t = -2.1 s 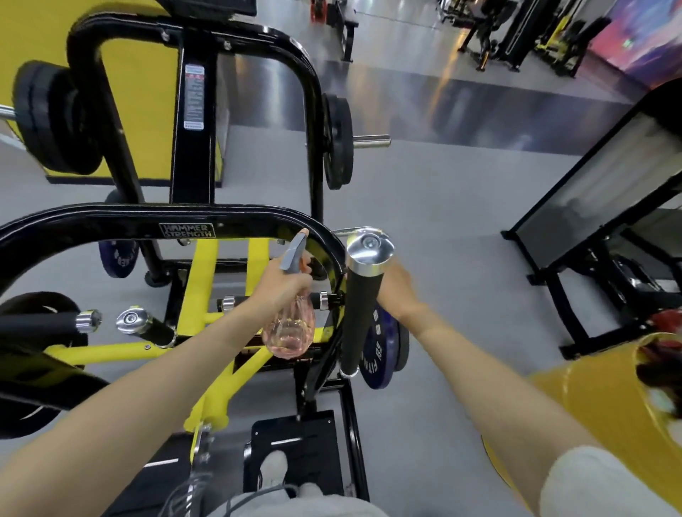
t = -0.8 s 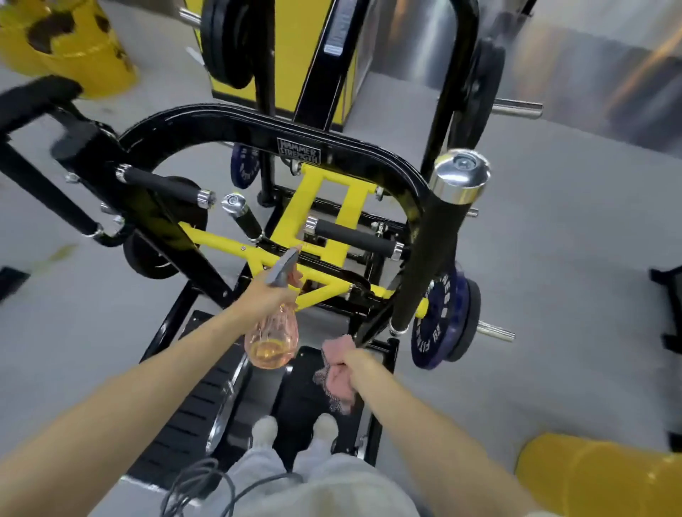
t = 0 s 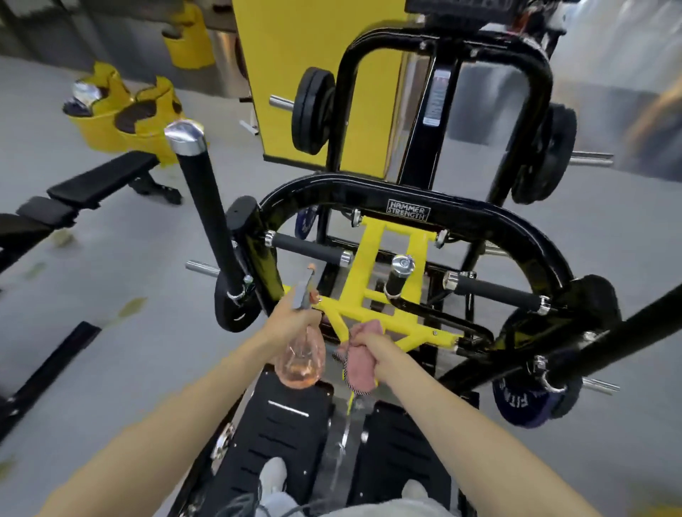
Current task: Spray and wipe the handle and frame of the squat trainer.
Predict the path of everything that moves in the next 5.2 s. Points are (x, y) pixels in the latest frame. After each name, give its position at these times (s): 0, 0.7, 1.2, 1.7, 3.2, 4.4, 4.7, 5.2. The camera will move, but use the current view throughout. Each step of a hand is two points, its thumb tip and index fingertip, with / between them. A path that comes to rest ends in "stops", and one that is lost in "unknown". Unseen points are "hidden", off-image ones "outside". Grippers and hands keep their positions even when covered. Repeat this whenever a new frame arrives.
pink spray bottle: (300, 346) (256, 325) (187, 338) (168, 338) (177, 191) (200, 193) stops
pink cleaning cloth: (360, 360) (300, 360) (257, 344) (242, 346) (254, 324) (254, 326) (201, 327) (134, 214)
left hand: (318, 322)/(320, 302) (295, 280)/(294, 260) (210, 262)/(208, 243) (192, 257)/(190, 252) (213, 157)/(211, 128) (198, 239)/(190, 236) (204, 301)/(219, 314) (134, 192)/(130, 182)
right hand: (347, 345)/(350, 337) (300, 344)/(298, 331) (243, 311)/(240, 300) (224, 317)/(220, 317) (246, 294)/(253, 293) (239, 302)/(255, 305) (207, 297)/(199, 291) (219, 226)/(235, 210)

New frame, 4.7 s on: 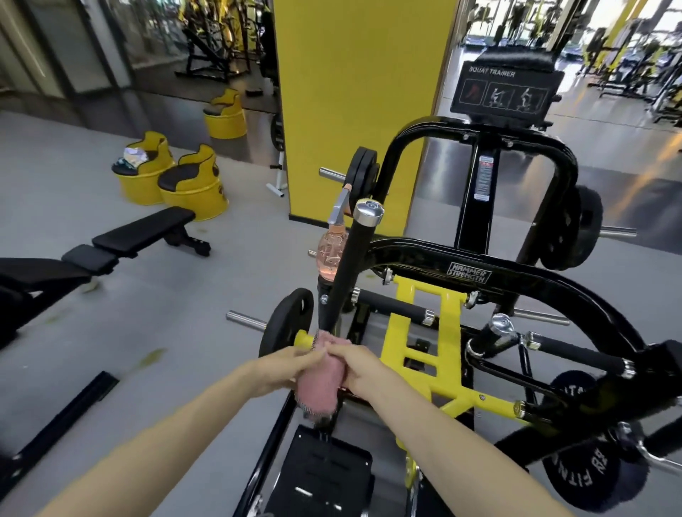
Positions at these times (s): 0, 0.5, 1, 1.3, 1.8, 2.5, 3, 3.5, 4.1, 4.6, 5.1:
pink cleaning cloth: (321, 376) (303, 270) (407, 208) (392, 237) (334, 209) (343, 223) (333, 313) (313, 363) (334, 347) (356, 292) (369, 250)
left hand: (334, 350)/(332, 364) (309, 252)/(302, 244) (401, 206)/(397, 213) (387, 238)/(388, 229) (338, 190)/(346, 174) (329, 189)/(343, 185) (321, 288)/(335, 277) (313, 340)/(315, 341) (323, 334)/(324, 332) (333, 284)/(348, 276) (349, 249)/(352, 230)
right hand: (323, 348)/(317, 342) (359, 282)/(369, 269) (365, 239)/(368, 234) (380, 257)/(378, 258) (406, 225)/(392, 218) (375, 160)/(356, 196) (362, 186)/(352, 215) (361, 183)/(352, 210) (362, 184)/(353, 211) (355, 186)/(366, 215) (398, 159)/(365, 183)

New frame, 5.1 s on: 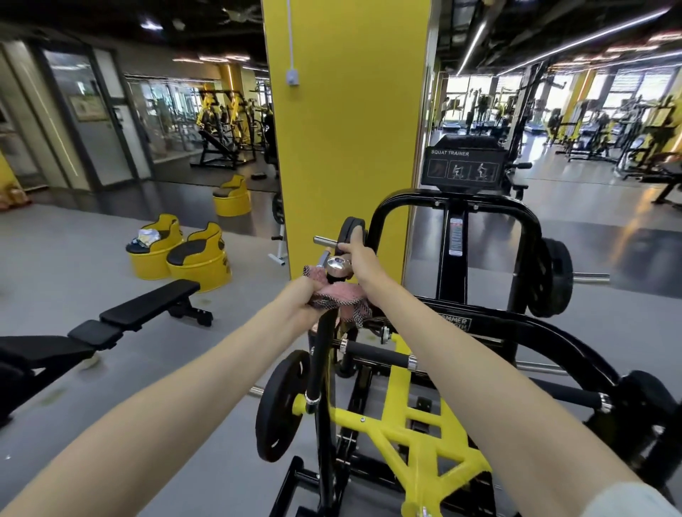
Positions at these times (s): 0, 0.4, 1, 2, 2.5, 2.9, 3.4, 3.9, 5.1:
pink cleaning cloth: (341, 297) (318, 271) (345, 282) (374, 298) (330, 332) (320, 375) (316, 416) (317, 402) (344, 314)
left hand: (323, 297)/(327, 282) (308, 249)/(316, 237) (338, 280)/(349, 272) (327, 261)/(330, 255) (326, 264)/(343, 269) unknown
right hand: (356, 226)/(336, 245) (356, 242)/(351, 253) (366, 261)/(351, 268) (374, 273)/(376, 275) (347, 308)/(335, 306) (332, 355)/(327, 351) (325, 390)/(317, 396) (323, 383)/(320, 377) (346, 282)/(331, 278)

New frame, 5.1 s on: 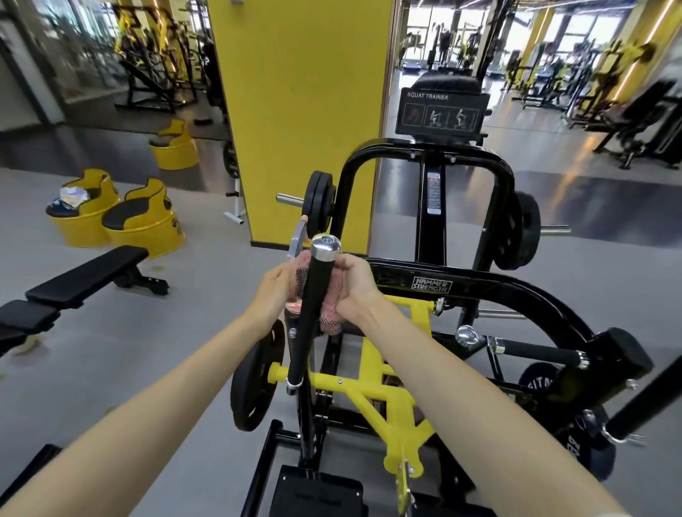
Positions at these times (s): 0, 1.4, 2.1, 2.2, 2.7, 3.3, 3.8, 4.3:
pink cleaning cloth: (331, 298) (286, 414) (264, 399) (265, 385) (289, 392) (288, 396) (287, 400) (282, 391)
left hand: (301, 254)/(313, 271) (286, 394)/(287, 398) (256, 382)/(267, 380) (263, 374)/(272, 370) (289, 385)/(293, 391) (285, 376)/(298, 361) (277, 401)/(289, 396) (276, 383)/(287, 384)
right hand: (331, 260)/(313, 256) (320, 366)/(328, 361) (294, 358)/(298, 351) stops

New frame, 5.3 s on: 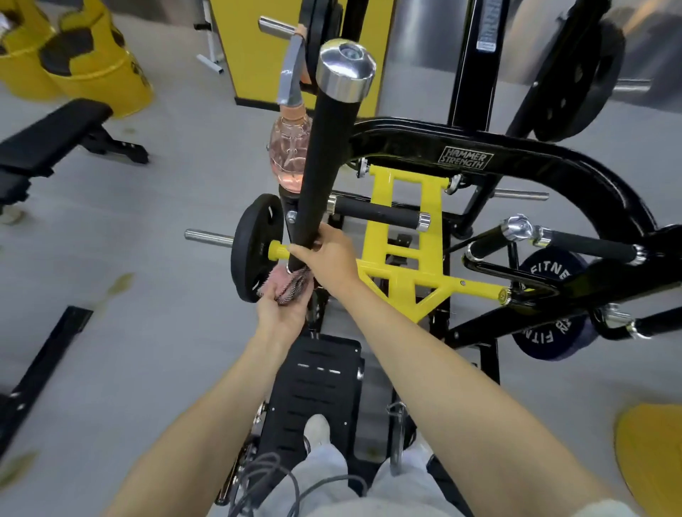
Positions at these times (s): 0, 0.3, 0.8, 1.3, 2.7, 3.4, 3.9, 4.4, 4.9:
pink spray bottle: (290, 141) (290, 141) (290, 141) (290, 141) (290, 141) (290, 141) (290, 141) (295, 148) (231, 257)
pink cleaning cloth: (286, 284) (306, 298) (326, 268) (302, 287) (287, 305) (280, 315) (314, 305) (356, 287) (351, 293)
left hand: (280, 278)/(292, 269) (295, 282)/(322, 287) (261, 282)/(283, 293) (271, 264)/(287, 269) (287, 303)/(295, 285) (291, 305)/(291, 299) (265, 182)/(250, 166) (308, 103)/(300, 101) (235, 215)/(224, 216)
right hand: (287, 244)/(299, 234) (308, 283)/(314, 276) (324, 261)/(324, 261) (301, 263)/(295, 267) (300, 277)/(288, 291) (286, 287)/(286, 311) (301, 274)/(309, 287) (333, 271)/(342, 280) (331, 295)/(338, 294)

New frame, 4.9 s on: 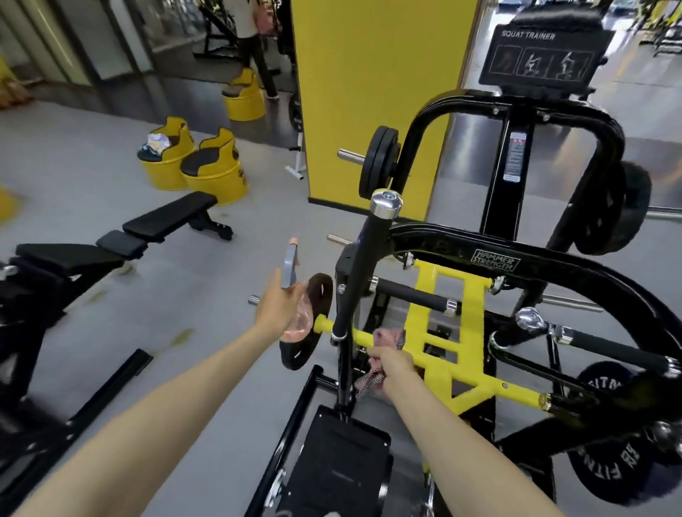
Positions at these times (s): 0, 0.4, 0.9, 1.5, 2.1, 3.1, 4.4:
pink spray bottle: (295, 309) (348, 402) (434, 391) (398, 368) (320, 388) (351, 223) (371, 238)
pink cleaning cloth: (382, 357) (381, 392) (453, 407) (447, 383) (413, 360) (411, 327) (410, 348)
left hand: (304, 280)/(296, 280) (359, 369)/(355, 369) (463, 354)/(450, 337) (417, 337)/(419, 330) (348, 360)/(347, 348) (376, 212)/(365, 201) (408, 325)/(403, 336)
right hand: (365, 356)/(370, 357) (365, 385)/(368, 386) (443, 359)/(434, 386) (436, 363)/(440, 374) (401, 346)/(405, 350) (402, 316)/(406, 318) (408, 328)/(399, 334)

